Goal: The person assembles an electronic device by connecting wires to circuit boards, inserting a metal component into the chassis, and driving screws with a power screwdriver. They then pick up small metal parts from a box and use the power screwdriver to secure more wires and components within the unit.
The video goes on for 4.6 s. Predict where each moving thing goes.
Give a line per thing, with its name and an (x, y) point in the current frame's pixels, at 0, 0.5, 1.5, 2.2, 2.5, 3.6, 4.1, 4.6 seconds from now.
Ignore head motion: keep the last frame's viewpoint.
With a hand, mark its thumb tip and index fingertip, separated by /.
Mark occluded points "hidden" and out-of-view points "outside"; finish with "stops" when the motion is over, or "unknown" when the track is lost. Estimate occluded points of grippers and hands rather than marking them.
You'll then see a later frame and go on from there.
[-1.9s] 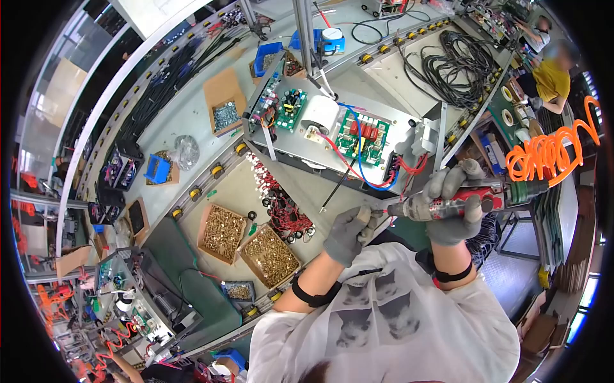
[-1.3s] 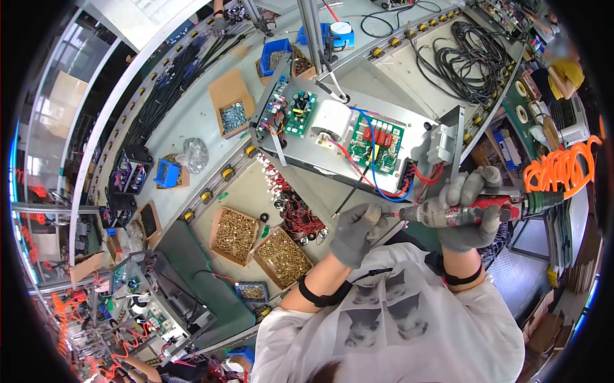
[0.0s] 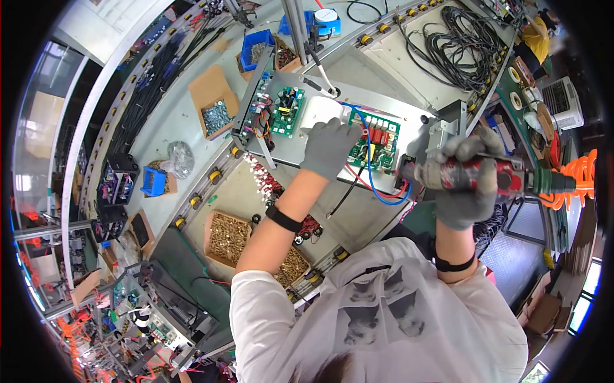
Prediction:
red and grey power screwdriver: (477, 178) (438, 132) (395, 101) (386, 82) (383, 91) (440, 129) (434, 152) (471, 196)
left hand: (346, 139)/(356, 129) (344, 140)/(355, 129) (339, 137)/(342, 132) (343, 134)/(341, 120) (340, 130)/(340, 123) (325, 164)/(323, 148) (326, 178)/(329, 164) (343, 203)/(352, 197)
right hand: (492, 170)/(486, 129) (414, 111)/(421, 85) (356, 102)/(362, 79) (352, 92)/(354, 74) (348, 99)/(353, 87) (389, 122)/(400, 106) (387, 157)/(393, 136) (449, 194)/(451, 160)

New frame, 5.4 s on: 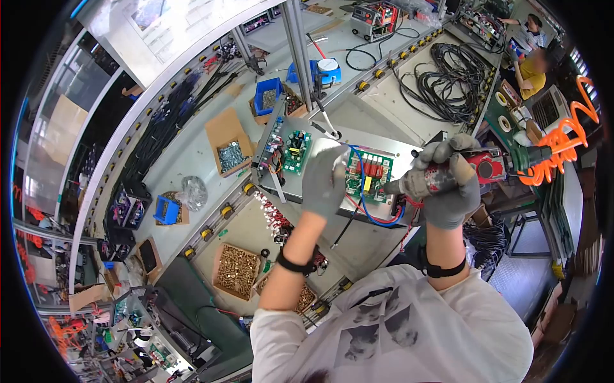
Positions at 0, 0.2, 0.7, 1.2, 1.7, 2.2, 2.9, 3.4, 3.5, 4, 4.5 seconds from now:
red and grey power screwdriver: (465, 172) (456, 157) (426, 132) (416, 127) (391, 130) (375, 127) (387, 141) (520, 256) (522, 255) (467, 218) (441, 216)
left hand: (345, 166)/(342, 147) (355, 152)/(367, 141) (345, 164)/(353, 162) (345, 165)/(353, 160) (340, 158)/(352, 152) (339, 162)/(345, 155) (346, 164)/(351, 157) (369, 158)/(370, 151) (354, 150)/(357, 140) (339, 256)/(334, 249) (315, 246)/(329, 234)
right hand: (460, 162)/(456, 142) (444, 140)/(447, 126) (406, 119)/(411, 110) (393, 117)/(399, 109) (364, 128)/(371, 114) (346, 131)/(353, 123) (356, 134)/(366, 120) (519, 247)/(526, 224) (519, 249)/(525, 228) (456, 223)/(460, 211) (432, 221)/(436, 212)

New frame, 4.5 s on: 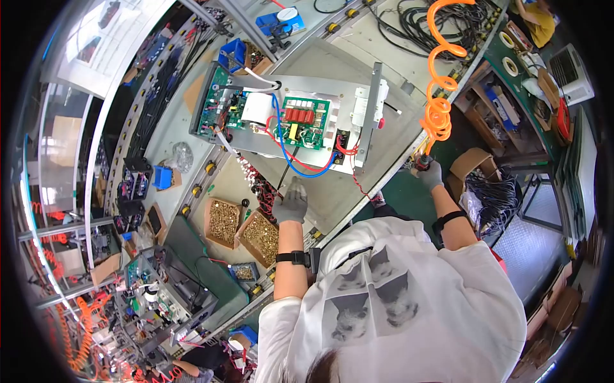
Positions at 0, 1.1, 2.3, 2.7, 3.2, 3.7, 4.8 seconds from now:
black cable with white connector: (285, 172) (275, 189) hidden hidden hidden hidden (253, 146)
left hand: (275, 195)/(291, 182) (222, 229)/(226, 222) (217, 206)/(226, 197) (240, 221)/(245, 214) (248, 225)/(250, 220) (237, 210)/(237, 205) (217, 163)/(220, 156)
right hand: (411, 169)/(417, 160) (278, 189)/(270, 186) (219, 180)/(209, 179) (231, 103)/(229, 104) (232, 102)/(232, 102) (227, 138)/(228, 137) (218, 140)/(216, 138)

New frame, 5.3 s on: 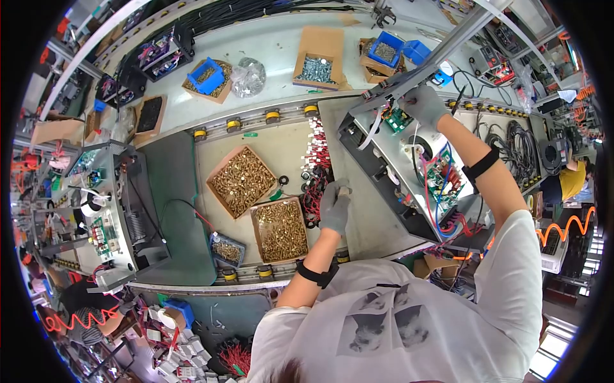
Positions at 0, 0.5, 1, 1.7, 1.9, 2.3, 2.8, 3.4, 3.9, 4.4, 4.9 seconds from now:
white ribbon cable: (371, 132) (371, 132) (371, 132) (371, 132) (371, 132) (371, 132) (382, 157) (392, 133) (389, 112) stops
left hand: (345, 188)/(346, 182) (340, 191)/(342, 185) (336, 196)/(338, 189) (369, 122)/(365, 89) (364, 127)/(366, 94) (363, 158)/(361, 145) (382, 170)/(379, 157) (385, 150)/(380, 141) (385, 120)/(381, 112) (380, 120)/(377, 113) (379, 119)/(376, 113)
right hand: (402, 102)/(407, 104) (401, 105)/(407, 102) (399, 103)/(396, 86) (394, 105)/(401, 100) (394, 102)/(405, 94) (416, 142)/(404, 131) (403, 160)/(395, 152) (402, 145)/(398, 142) (402, 113)/(398, 106) stops

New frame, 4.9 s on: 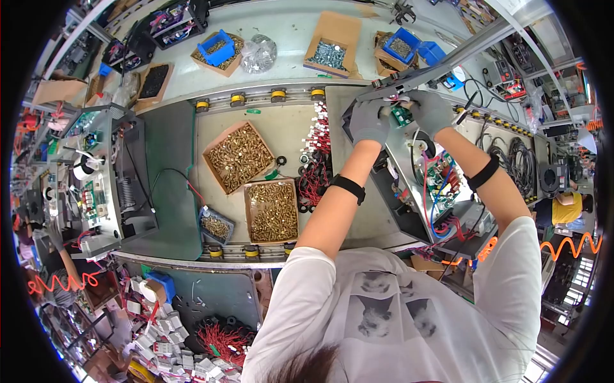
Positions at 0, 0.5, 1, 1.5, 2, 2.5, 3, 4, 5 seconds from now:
metal chassis with circuit boards: (420, 165) (420, 165) (420, 165) (427, 162) (444, 173) (440, 167) stops
red and black wire with white plugs: hidden hidden hidden hidden hidden hidden hidden (415, 253) (378, 235)
left hand: (387, 110)/(385, 104) (386, 110)/(383, 103) (384, 126)/(390, 108) (383, 121)/(395, 102) (392, 151)/(399, 130) (367, 209)/(366, 185) (314, 215)/(306, 200) (304, 149)/(301, 144) (322, 161)/(315, 155)
right hand: (414, 104)/(407, 96) (411, 106)/(408, 102) (421, 124)/(422, 115) (493, 241)/(526, 233) (493, 234)/(507, 212) (446, 233)/(438, 233) (496, 162)/(484, 171) (415, 251)/(407, 253) (383, 241)/(381, 242)

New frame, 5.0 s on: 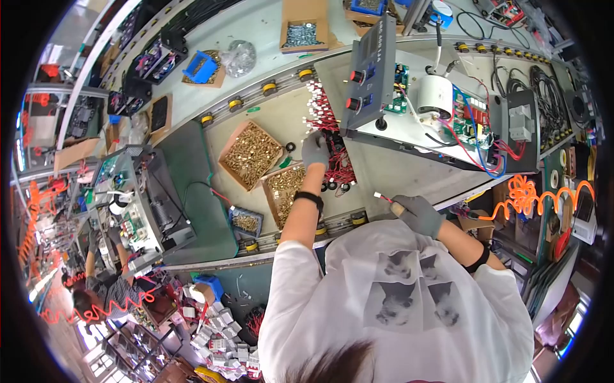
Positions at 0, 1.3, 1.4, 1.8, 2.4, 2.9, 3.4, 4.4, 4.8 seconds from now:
red and black wire with white plugs: (389, 200) (428, 200) (432, 199) (427, 195) (397, 89) (395, 97) (416, 114) (454, 150) (453, 144)
small black ring: (321, 141) (394, 221) (400, 224) (389, 201) (373, 208) (365, 203) (366, 204) (419, 204) (430, 199)
left hand: (324, 137)/(318, 133) (388, 218)/(399, 195) (405, 208)/(410, 190) (407, 195)/(402, 188) (372, 191)/(377, 183) (362, 187)/(367, 180) (363, 189)/(368, 182) (424, 207)/(429, 197) (439, 200)/(434, 192)
right hand: (394, 207)/(395, 207) (430, 204)/(424, 196) (434, 204)/(427, 199) (428, 198)/(432, 193) (402, 98)/(403, 96) (400, 101)/(403, 98) (395, 103)/(397, 94) (456, 203)/(453, 194) (450, 193)/(448, 188)

